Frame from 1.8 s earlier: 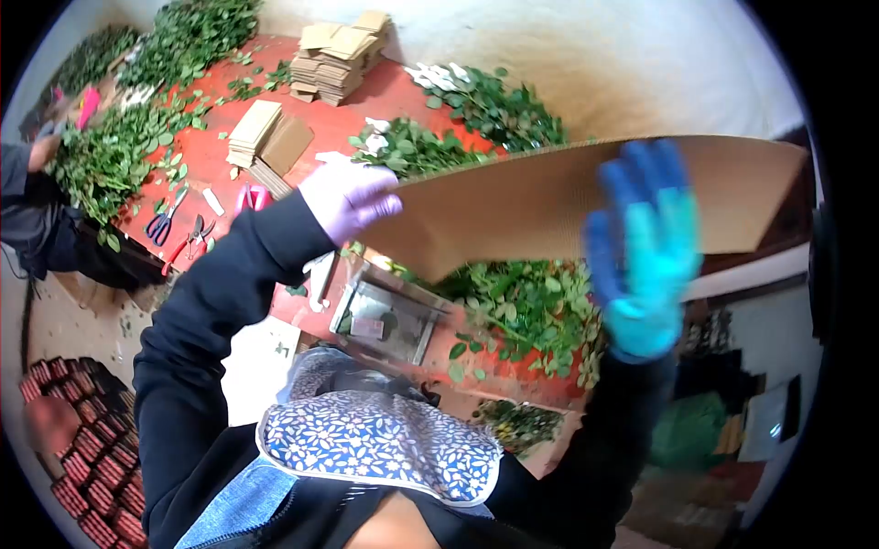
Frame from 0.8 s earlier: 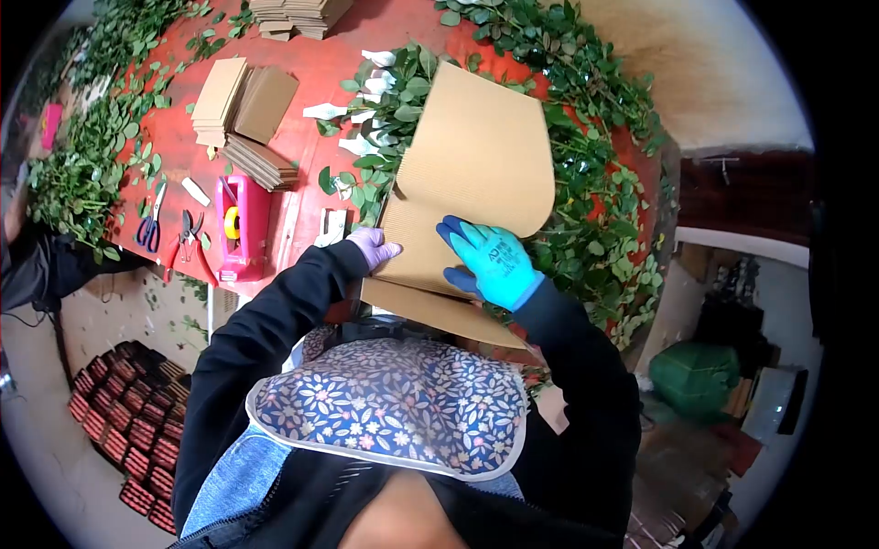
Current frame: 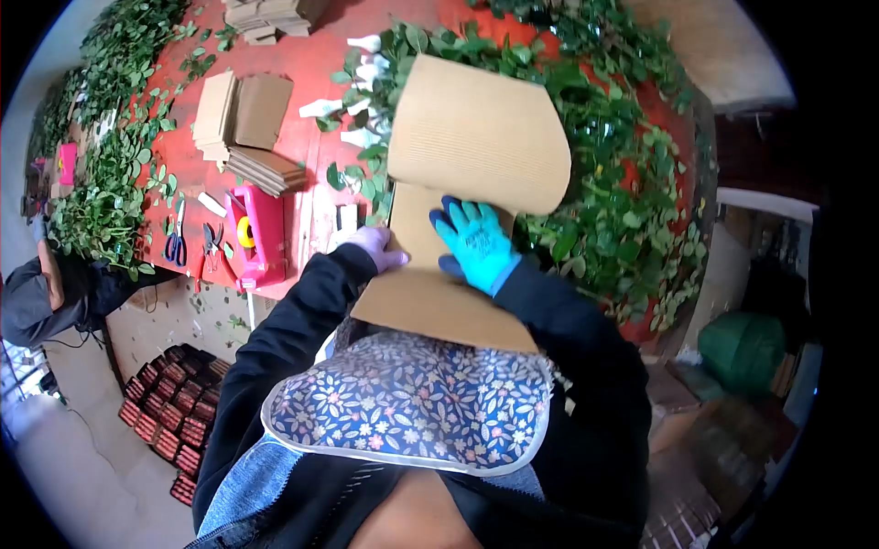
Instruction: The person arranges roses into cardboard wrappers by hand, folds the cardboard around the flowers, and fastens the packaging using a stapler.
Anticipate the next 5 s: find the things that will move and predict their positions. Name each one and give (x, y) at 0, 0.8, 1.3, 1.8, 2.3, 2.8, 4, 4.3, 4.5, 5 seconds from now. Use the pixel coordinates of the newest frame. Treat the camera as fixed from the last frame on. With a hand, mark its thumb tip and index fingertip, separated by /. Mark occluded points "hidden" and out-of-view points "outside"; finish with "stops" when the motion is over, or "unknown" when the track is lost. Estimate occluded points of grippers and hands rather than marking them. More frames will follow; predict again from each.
small cardboard rectangle: hidden hidden (260, 175) (276, 181) (426, 230) (423, 235) (419, 232) (430, 240) (431, 222) (423, 233)
small cardboard rectangle: hidden hidden (240, 172) (253, 156) stops
left hand: (410, 261)/(388, 251) (269, 157)/(234, 146) (231, 180)/(206, 162) (260, 197)/(262, 179) (412, 235)/(416, 221) (413, 238)/(404, 231) (404, 247)/(407, 208) (421, 249)/(426, 210) (415, 247)/(421, 209) (407, 248)/(412, 209)

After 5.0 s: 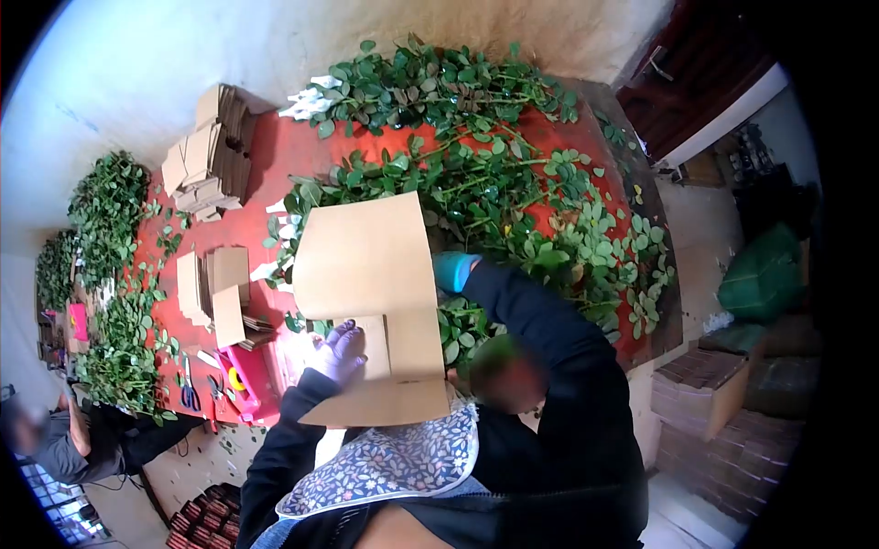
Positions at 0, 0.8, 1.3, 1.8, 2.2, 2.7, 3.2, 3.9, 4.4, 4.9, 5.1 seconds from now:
large corrugated cardboard wrapper: (378, 302) (381, 301) (393, 337) (375, 337) (376, 322) (370, 318) (375, 317) (385, 333) (372, 337) (347, 332) (325, 321)
small cardboard rectangle: (371, 346) (364, 344) (361, 350) (351, 350) (342, 346) (337, 342) (341, 342) (346, 343) (338, 342) (328, 346) (328, 346)
leafy rose with white-capped bud: hidden hidden hidden hidden (273, 189) (264, 188) (331, 199) (362, 293) (365, 297) (346, 297) (336, 277)
left hand: (362, 361)/(355, 331) (365, 361)/(359, 330) (367, 361)/(360, 331) (363, 361)/(357, 332) (361, 362)/(356, 333) (361, 361)/(357, 335) (361, 363)/(356, 334) (362, 359)/(355, 332) (348, 360)/(351, 344) (306, 271)/(307, 261) (293, 269)/(292, 255)
right hand: (425, 283)/(419, 276) (465, 210)/(454, 199) (377, 298)/(372, 304) (379, 299)/(374, 304) (328, 208)/(313, 198) (340, 155)/(331, 147) (366, 199)/(363, 182) (386, 307)/(376, 299) (384, 299)/(363, 293) (381, 298)/(363, 289) (379, 266)/(357, 249)

